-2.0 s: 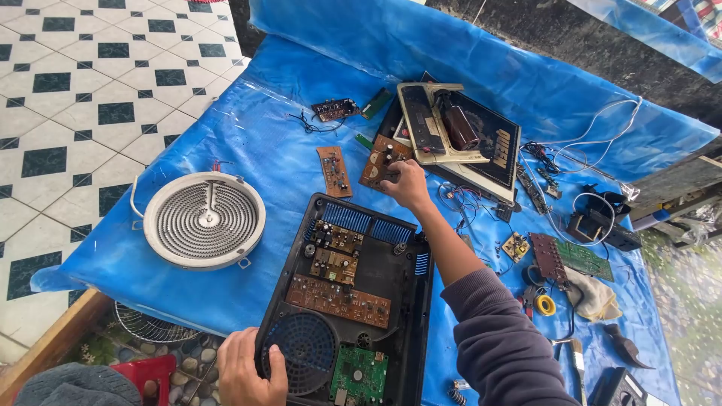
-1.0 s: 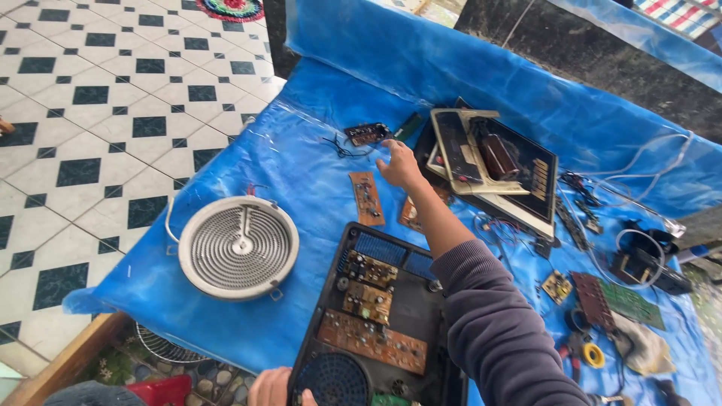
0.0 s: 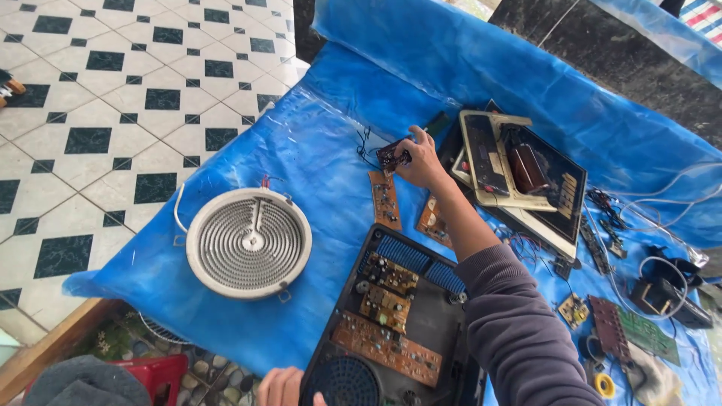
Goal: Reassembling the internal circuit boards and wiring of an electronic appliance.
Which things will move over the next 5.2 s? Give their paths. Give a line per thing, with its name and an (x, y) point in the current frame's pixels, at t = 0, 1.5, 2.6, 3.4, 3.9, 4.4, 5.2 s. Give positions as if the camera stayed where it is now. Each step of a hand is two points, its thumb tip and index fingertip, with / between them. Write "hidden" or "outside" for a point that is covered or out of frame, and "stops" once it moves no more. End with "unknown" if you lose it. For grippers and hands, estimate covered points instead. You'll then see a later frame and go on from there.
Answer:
dark brown circuit board with capacitors: (394, 156) (383, 174) (470, 241) (435, 332) stops
black plastic appliance casing: (395, 333) (395, 357) (401, 372) (405, 371) (403, 366) stops
thin tangled black wire: (365, 144) (359, 156) (372, 174) stops
left hand: (317, 386)/(304, 375) (318, 402)/(304, 380) outside/(300, 383) outside/(304, 386) stops
right hand: (399, 168)/(398, 154) (393, 178)/(391, 167) (458, 232)/(465, 234) (417, 363)/(435, 355) (410, 353)/(427, 346) (417, 356)/(423, 336) (422, 385)/(439, 346)

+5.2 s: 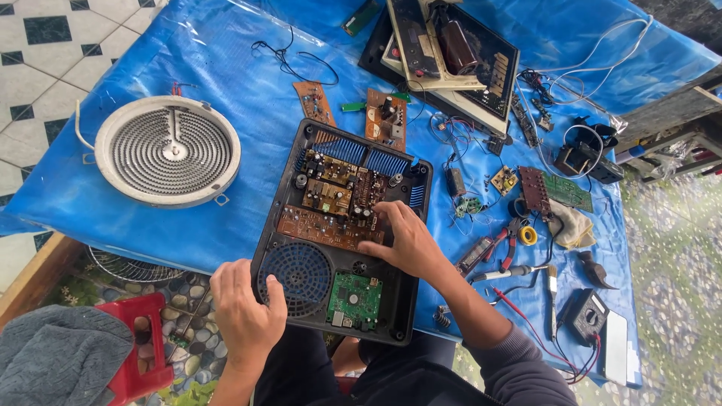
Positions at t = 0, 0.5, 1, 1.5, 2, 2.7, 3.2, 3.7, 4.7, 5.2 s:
right hand: (361, 246)/(374, 213) (371, 257)/(378, 232) (371, 257)/(375, 229) (369, 238)/(377, 223) (371, 221)/(380, 204) (366, 241)/(375, 203) (367, 257)/(374, 227) (367, 258)/(372, 233) stops

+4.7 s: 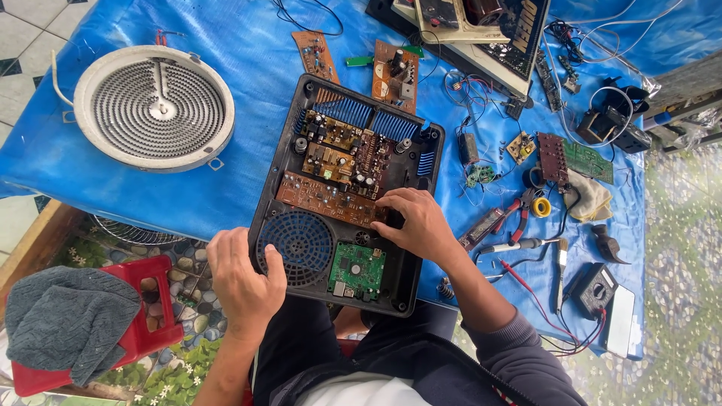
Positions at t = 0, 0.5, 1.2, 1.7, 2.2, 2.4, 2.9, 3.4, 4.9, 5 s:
right hand: (372, 225)/(376, 203) (375, 225)/(377, 204) (374, 216)/(375, 203) (329, 236)/(321, 209) (323, 244)/(318, 217) (343, 235)/(338, 205) (361, 219)/(362, 190) (369, 199)/(369, 173) (374, 192)/(378, 164) (374, 192)/(378, 164)

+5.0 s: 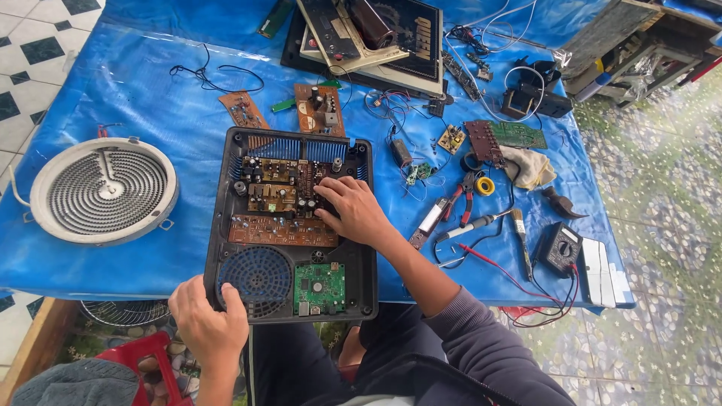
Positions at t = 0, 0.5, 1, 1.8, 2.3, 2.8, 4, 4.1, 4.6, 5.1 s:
small metal spring with cap: (412, 284) (412, 284) (412, 284) (412, 284) (412, 284) (413, 277) (369, 248) (345, 248) (318, 255) (321, 254)
left hand: (225, 287)/(211, 282) (221, 286)/(216, 281) (166, 353)/(167, 351) (301, 323)/(250, 323) (305, 315)/(271, 306) (307, 316)/(273, 305) (302, 314)/(255, 313) (300, 315)/(252, 313) stops
right hand: (316, 212)/(315, 187) (346, 205)/(343, 178) (430, 227)/(433, 205) (420, 270)/(422, 247) (424, 280)/(427, 262) (415, 280)/(415, 267) (365, 254)/(365, 240) (345, 253)/(339, 241) (319, 256)/(304, 253) (314, 263)/(305, 247)

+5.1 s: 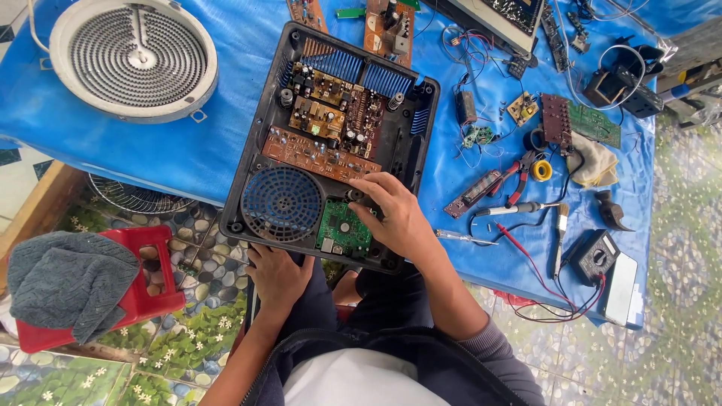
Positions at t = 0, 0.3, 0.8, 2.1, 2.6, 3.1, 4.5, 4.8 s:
right hand: (354, 204)/(350, 184) (355, 201)/(351, 184) (358, 198)/(353, 189) (373, 203)/(370, 190) (444, 234)/(445, 223) (446, 235)/(447, 222) (460, 235)/(458, 225) (446, 223)/(444, 213)

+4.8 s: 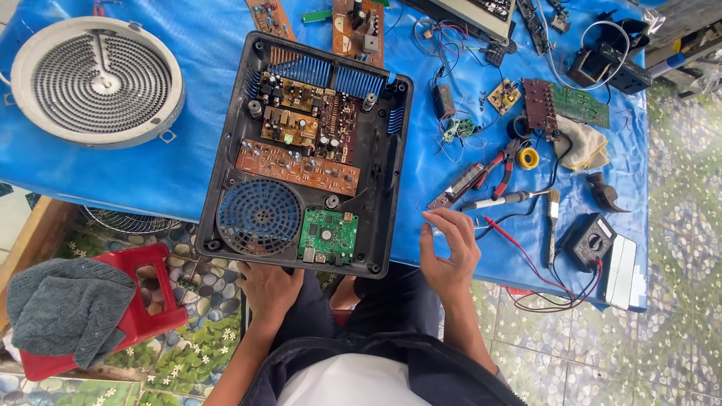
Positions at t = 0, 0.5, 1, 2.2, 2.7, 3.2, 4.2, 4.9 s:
right hand: (427, 223)/(423, 213) (421, 223)/(420, 208) (396, 217)/(392, 204) (324, 210)/(322, 193) (326, 208)/(323, 195) (329, 206)/(322, 192) (327, 208)/(322, 193) (335, 204)/(325, 195)

